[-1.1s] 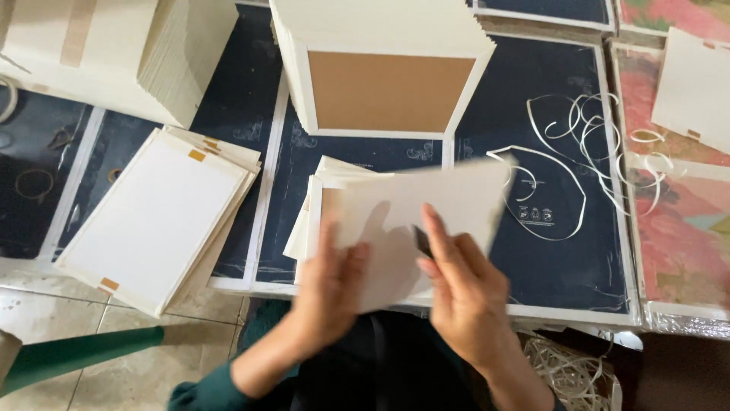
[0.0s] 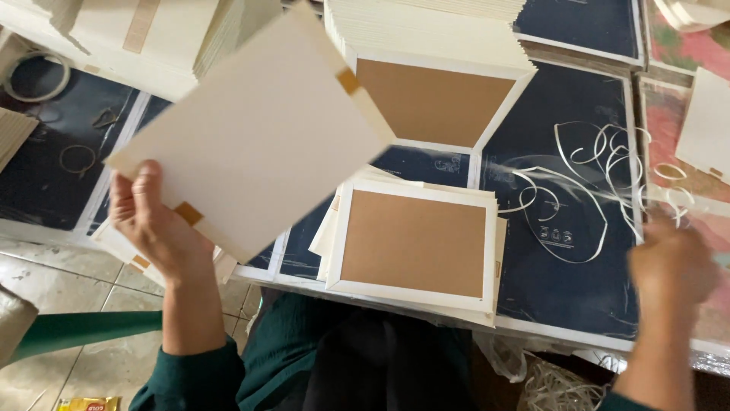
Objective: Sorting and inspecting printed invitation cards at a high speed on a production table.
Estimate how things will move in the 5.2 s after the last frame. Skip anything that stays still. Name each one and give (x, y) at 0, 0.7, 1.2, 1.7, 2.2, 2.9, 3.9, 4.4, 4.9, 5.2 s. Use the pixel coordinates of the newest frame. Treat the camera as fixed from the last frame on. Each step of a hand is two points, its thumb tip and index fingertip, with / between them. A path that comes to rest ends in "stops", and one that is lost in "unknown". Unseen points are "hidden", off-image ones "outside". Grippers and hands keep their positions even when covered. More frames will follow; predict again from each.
cream folded invitation card with patterned band: (253, 135) (448, 196) (440, 227) (425, 241) (420, 240) (420, 241) (416, 246) (416, 246) hidden hidden
cream folded invitation card with gold tabs: (128, 245) (128, 245) (128, 245) (128, 245) (128, 245) (128, 245) (158, 212) (131, 193) (307, 221) (565, 263)
brown board with white border: (433, 103) (433, 103) (433, 103) (433, 103) (433, 103) (433, 103) (476, 109) (460, 116) (409, 251) (401, 216)
small red-handled snips: hidden hidden (554, 275) (527, 275) (520, 276) (512, 267) (565, 136) (554, 138) (528, 259) (465, 266)
left hand: (156, 168)/(151, 173) (381, 260)/(349, 190) (354, 243)/(334, 196) (345, 261)/(346, 221) (346, 260)/(350, 222) (346, 263)/(363, 223) (129, 239)/(42, 242) (79, 246)/(54, 248) unknown
right hand: (649, 242)/(641, 220) (505, 262)/(501, 258) (532, 265)/(536, 264) (500, 266)/(506, 272) (488, 266)/(497, 269) (490, 266)/(497, 274) (552, 121)/(556, 130) (549, 122)/(548, 131) (506, 260)/(521, 243) (469, 282)/(493, 239)

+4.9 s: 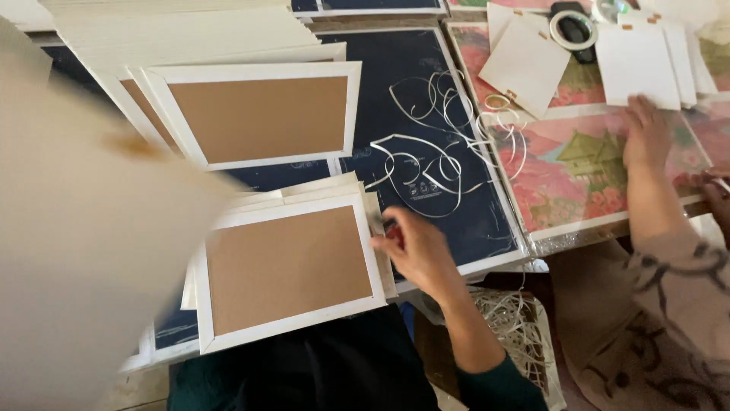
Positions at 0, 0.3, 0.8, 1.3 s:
cream folded invitation card with gold tabs: (146, 299) (323, 260) (288, 251) (21, 229)
brown board with white border: (290, 268) (247, 245) stops
small red-handled snips: (392, 232) (302, 281) hidden hidden
right hand: (374, 241)/(383, 219) (320, 290)/(310, 246) (296, 282)/(262, 257) (451, 206)/(428, 174)

